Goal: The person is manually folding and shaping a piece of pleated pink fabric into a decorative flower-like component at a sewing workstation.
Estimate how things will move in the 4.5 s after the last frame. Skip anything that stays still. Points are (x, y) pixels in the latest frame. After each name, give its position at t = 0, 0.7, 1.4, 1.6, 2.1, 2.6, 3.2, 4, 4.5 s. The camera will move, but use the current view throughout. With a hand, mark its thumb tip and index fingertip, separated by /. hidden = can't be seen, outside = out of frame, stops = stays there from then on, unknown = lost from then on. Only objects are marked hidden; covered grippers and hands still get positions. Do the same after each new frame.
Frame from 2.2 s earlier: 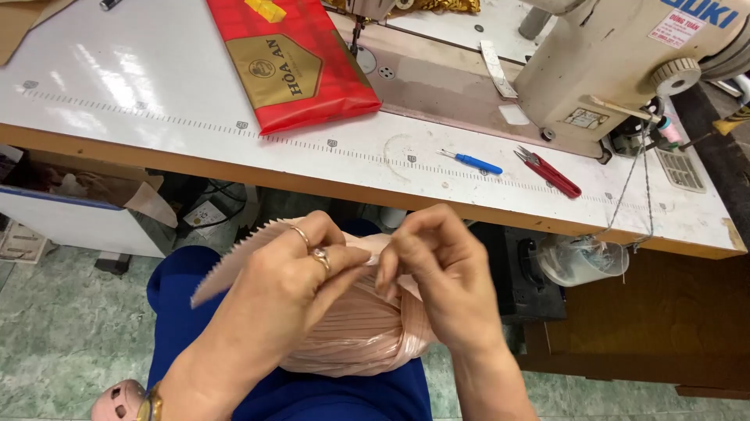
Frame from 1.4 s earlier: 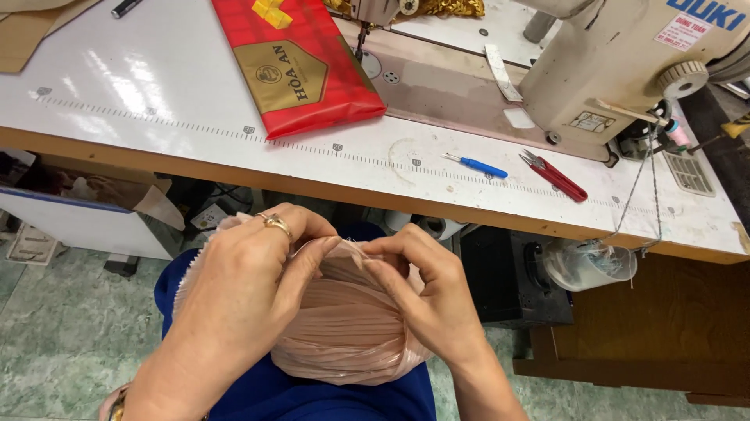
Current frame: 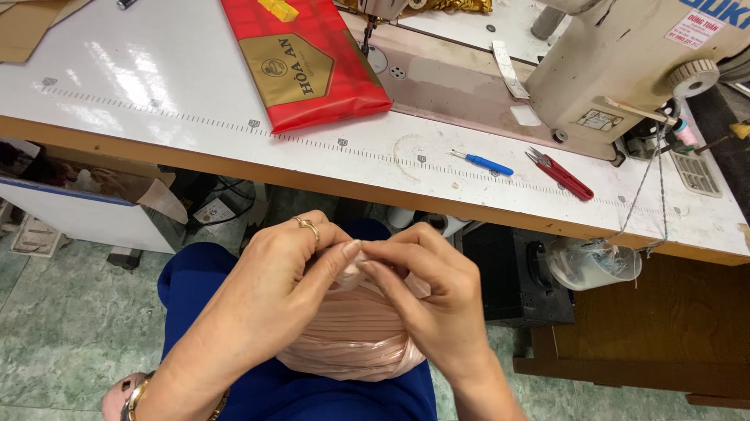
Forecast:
pleated pink fabric: (352, 310) (355, 306) (349, 298) (345, 299) (339, 298) (348, 299) (347, 300) (337, 290) (353, 304)
left hand: (354, 244)/(348, 283) (371, 257)/(369, 273) (339, 236)/(343, 239) (337, 236)/(334, 229) (359, 272)/(347, 246) (340, 254)/(349, 263) (345, 250)/(330, 271) (330, 236)/(322, 218) (343, 251)/(344, 269)
right hand: (362, 264)/(361, 244) (428, 235)/(421, 249) (392, 277)/(393, 264) (378, 284)/(381, 276) (413, 264)/(408, 262) (406, 255)/(393, 245) (424, 248)/(425, 251) (416, 262)/(412, 265) (410, 260)/(409, 268)

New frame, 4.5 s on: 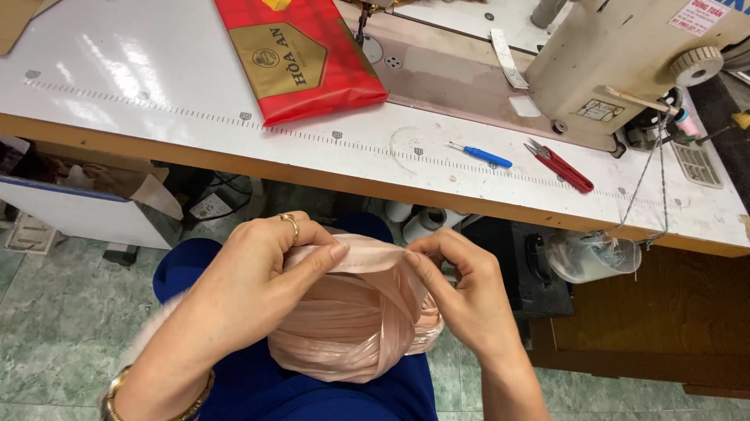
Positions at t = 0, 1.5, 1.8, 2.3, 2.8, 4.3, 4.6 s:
pleated pink fabric: (349, 302) (329, 297) (334, 305) (336, 304) (345, 303) (338, 301) (330, 306)
left hand: (338, 248)/(340, 266) (323, 228)/(316, 222) (332, 237)/(330, 249) (332, 243)/(309, 259) (334, 252)/(341, 266) (316, 241)/(321, 235) (319, 232)/(311, 239)
right hand: (407, 255)/(406, 264) (394, 274)/(391, 269) (363, 284)/(366, 269) (394, 275)/(392, 279) (398, 250)/(383, 243) (411, 256)/(413, 266) (373, 296)/(375, 286)

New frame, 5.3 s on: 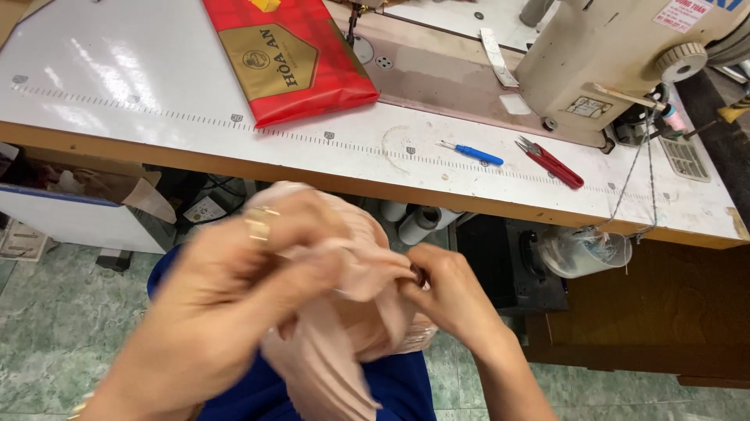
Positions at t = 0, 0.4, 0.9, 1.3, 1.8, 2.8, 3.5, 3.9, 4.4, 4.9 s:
pleated pink fabric: (346, 298) (343, 282) (293, 288) (322, 304) (311, 312) (312, 310) (316, 314) (318, 305) (324, 310) (325, 301)
left hand: (333, 260)/(347, 288) (185, 235)/(221, 250) (189, 269)/(227, 278) (294, 260)/(300, 272) (258, 276)/(283, 269) (282, 256)/(283, 278) (329, 281)/(314, 248) (312, 256)/(312, 280) (331, 275)/(338, 278) (278, 264)/(293, 260)
right hand: (413, 284)/(412, 284) (633, 217)/(629, 217) (348, 328)/(362, 314) (382, 251)/(376, 244) (338, 252)/(337, 266) (334, 262)/(322, 246) (326, 265)/(332, 269) (339, 254)/(335, 257) (368, 249)/(356, 261) (383, 238)/(379, 249)

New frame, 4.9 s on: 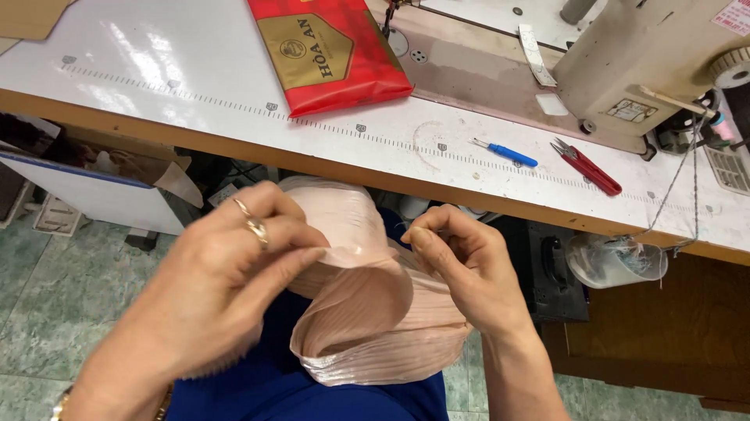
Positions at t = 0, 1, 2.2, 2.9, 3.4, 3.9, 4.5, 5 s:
pleated pink fabric: (357, 292) (351, 295) (347, 292) (365, 300) (236, 323) (307, 321) (374, 327) (369, 314)
left hand: (314, 253)/(327, 250) (332, 260)/(323, 275) (302, 242)/(302, 246) (295, 242)/(317, 259) (132, 173)/(87, 170) (217, 268)/(237, 282) (334, 281)/(343, 298) (353, 283)/(347, 266)
right hand: (416, 233)/(410, 244) (368, 257)/(368, 264) (409, 257)/(410, 262) (380, 286)/(371, 267) (325, 332)/(340, 340) (447, 324)/(439, 323) (370, 304)/(370, 283) (399, 290)/(408, 297)

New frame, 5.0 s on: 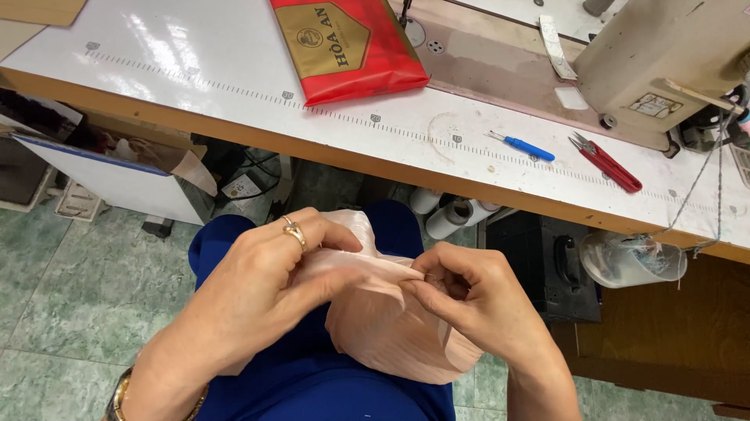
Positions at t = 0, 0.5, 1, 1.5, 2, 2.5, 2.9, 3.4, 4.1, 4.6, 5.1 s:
pleated pink fabric: (375, 306) (368, 307) (366, 306) (370, 286) (370, 291) (371, 303) (367, 299) (362, 302) (364, 302) (363, 293) (373, 294)
left hand: (360, 274)/(354, 258) (357, 282)/(345, 269) (363, 287)/(354, 273) (373, 293)/(348, 250) (340, 273)/(334, 273) (376, 290)/(365, 253) (369, 273)/(370, 250) (369, 275)/(373, 266) (359, 257)/(343, 282) (340, 258)/(327, 279) (334, 269)/(341, 262)
right hand: (405, 283)/(414, 290) (410, 283)/(414, 287) (378, 285)/(384, 288) (410, 268)/(412, 269) (409, 269)/(416, 272) (405, 275)/(416, 280) (406, 279)/(414, 283) (380, 285)/(395, 287) (376, 277)/(370, 268) (426, 250)/(425, 253) (420, 258)/(420, 267)

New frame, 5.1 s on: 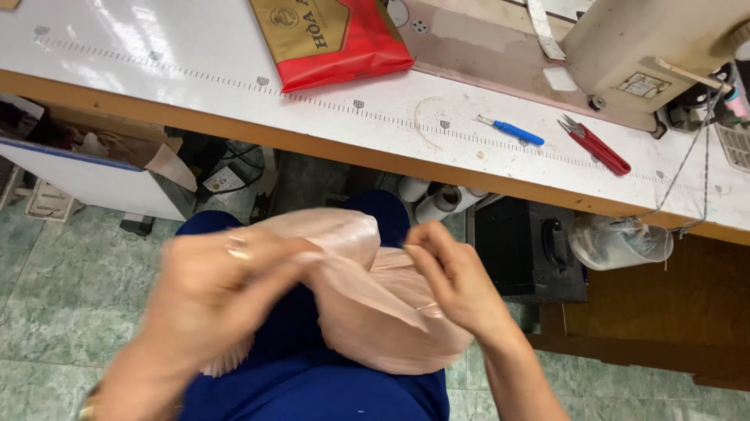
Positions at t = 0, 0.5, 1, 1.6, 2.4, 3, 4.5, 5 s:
pleated pink fabric: (357, 292) (351, 295) (338, 298) (343, 300) (338, 299) (325, 304) (334, 292) (320, 301)
left hand: (315, 268)/(323, 259) (323, 244)/(299, 282) (333, 253)/(335, 275) (341, 262)/(343, 264) (314, 262)/(300, 268) (312, 252)/(304, 283) (322, 256)/(310, 279) (331, 250)/(335, 277)
right hand: (407, 251)/(407, 260) (375, 272)/(376, 283) (342, 262)/(339, 253) (397, 238)/(389, 244) (359, 277)/(367, 286) (344, 268)/(334, 263) (371, 261)/(375, 275) (336, 267)/(334, 260)

